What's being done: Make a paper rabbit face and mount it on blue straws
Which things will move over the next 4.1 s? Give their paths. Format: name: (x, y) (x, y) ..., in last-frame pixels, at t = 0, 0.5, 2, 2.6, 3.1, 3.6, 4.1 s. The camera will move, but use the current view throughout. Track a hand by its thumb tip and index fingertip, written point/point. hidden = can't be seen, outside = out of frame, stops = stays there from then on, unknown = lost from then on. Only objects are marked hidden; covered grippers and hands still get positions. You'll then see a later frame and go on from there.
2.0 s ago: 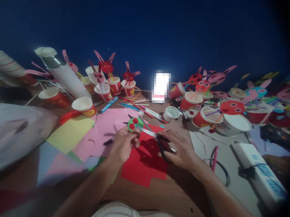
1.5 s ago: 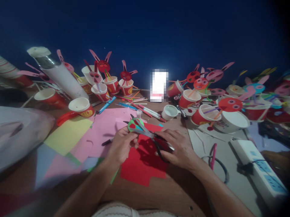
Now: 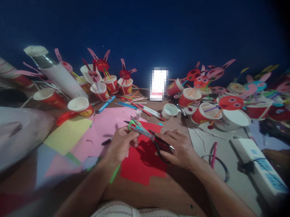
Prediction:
green paper rabbit face with pink ears: (135, 125) (134, 125) (135, 127) (138, 129) (144, 136) (148, 140) (147, 140)
black-handled scissors: (151, 136) (151, 136) (165, 127) (169, 134) (169, 136) (172, 136) (172, 136)
left hand: (141, 133)/(136, 135) (141, 133)/(136, 134) (137, 132)/(133, 134) (139, 134)/(136, 136) (142, 141)/(142, 143) (147, 146)/(147, 147) (150, 143)/(147, 146)
right hand: (160, 148)/(155, 135) (160, 147)/(156, 135) (174, 136)/(168, 128) (179, 143)/(175, 136) (175, 141)/(172, 137) (149, 148)/(148, 152) (149, 147)/(150, 154)

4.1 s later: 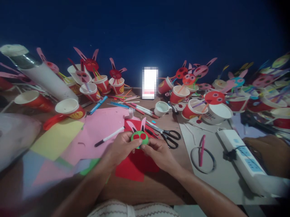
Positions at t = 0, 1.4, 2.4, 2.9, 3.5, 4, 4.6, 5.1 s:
green paper rabbit face with pink ears: (140, 138) (144, 137) (144, 136) (143, 138) (128, 147) (136, 144) (136, 142) (135, 141)
left hand: (142, 140)/(139, 144) (144, 145)/(145, 145) (143, 141)/(142, 144) (140, 136)/(137, 143) (125, 146)/(123, 153) (132, 144)/(133, 140) (132, 144)/(132, 134) (134, 153)/(138, 151)
right hand: (142, 145)/(142, 152) (145, 141)/(147, 146) (148, 138)/(152, 147) (147, 140)/(149, 146) (148, 143)/(145, 147) (138, 161)/(138, 162) (139, 156)/(139, 156) (141, 155)/(139, 155)

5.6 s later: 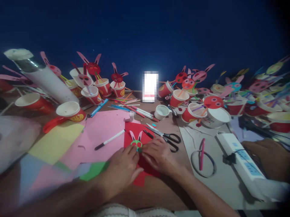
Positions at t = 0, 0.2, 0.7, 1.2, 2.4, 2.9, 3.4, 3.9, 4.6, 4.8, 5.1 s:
white marker with black tip: (110, 140) (110, 140) (110, 140) (110, 140) (117, 133) (134, 152) (134, 157) (136, 157) (130, 156) stops
black marker cap: (99, 147) (99, 147) (99, 147) (99, 147) (124, 147) (151, 154) (149, 155) hidden hidden hidden hidden
left hand: (142, 167)/(138, 154) (141, 168)/(140, 152) (142, 169)/(141, 151) (139, 165)/(141, 152) (117, 132)/(116, 131) (131, 156)/(132, 154) (136, 161)/(138, 161) (133, 160)/(132, 163) (128, 161)/(129, 158) (129, 160)/(130, 160) (128, 161)/(130, 163)
right hand: (145, 152)/(142, 154) (155, 137)/(153, 136) (159, 132)/(159, 131) (151, 137)/(152, 135) (148, 147)/(145, 142) (145, 156)/(141, 155) (140, 159)/(138, 158) (143, 159)/(138, 159) (141, 162)/(142, 162) (140, 163)/(142, 162) (139, 165)/(139, 158)

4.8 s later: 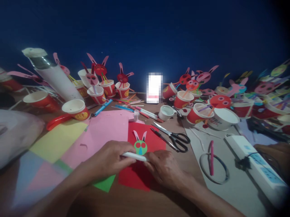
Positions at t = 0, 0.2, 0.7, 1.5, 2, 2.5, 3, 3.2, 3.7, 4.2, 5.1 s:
white marker with black tip: (135, 156) (135, 158) (136, 136) (163, 154) (166, 148) (165, 144) (166, 141) (164, 140) (168, 126) (166, 134) (158, 138)
left hand: (134, 159)/(135, 160) (133, 160)/(135, 162) (131, 139)/(129, 147) (148, 166)/(150, 171) (150, 170)/(146, 159) (152, 172)/(147, 159) (151, 174)/(147, 158) (151, 174)/(147, 158) (152, 173)/(148, 157) (153, 176)/(149, 159) (151, 172)/(147, 161)
right hand: (145, 163)/(146, 163) (144, 166)/(144, 158) (154, 145)/(153, 143) (155, 151)/(151, 146) (161, 145)/(154, 141) (159, 143)/(152, 140) (160, 141)/(155, 136) (158, 140)/(154, 137) (162, 126)/(160, 129) (158, 133)/(160, 135) (150, 139)/(150, 142)

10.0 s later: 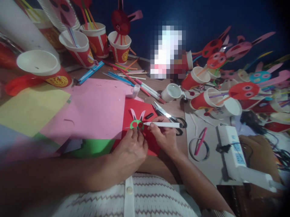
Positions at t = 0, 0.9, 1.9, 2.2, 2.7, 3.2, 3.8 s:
white marker with black tip: (163, 125) (159, 129) (158, 128) (158, 129) (159, 130) (159, 128) (170, 124)
right hand: (152, 123)/(152, 123) (149, 125)/(151, 128) (148, 126)/(149, 127) (148, 126)/(149, 128) (148, 127)/(149, 130) (150, 126)/(151, 128) (160, 119)/(160, 122)

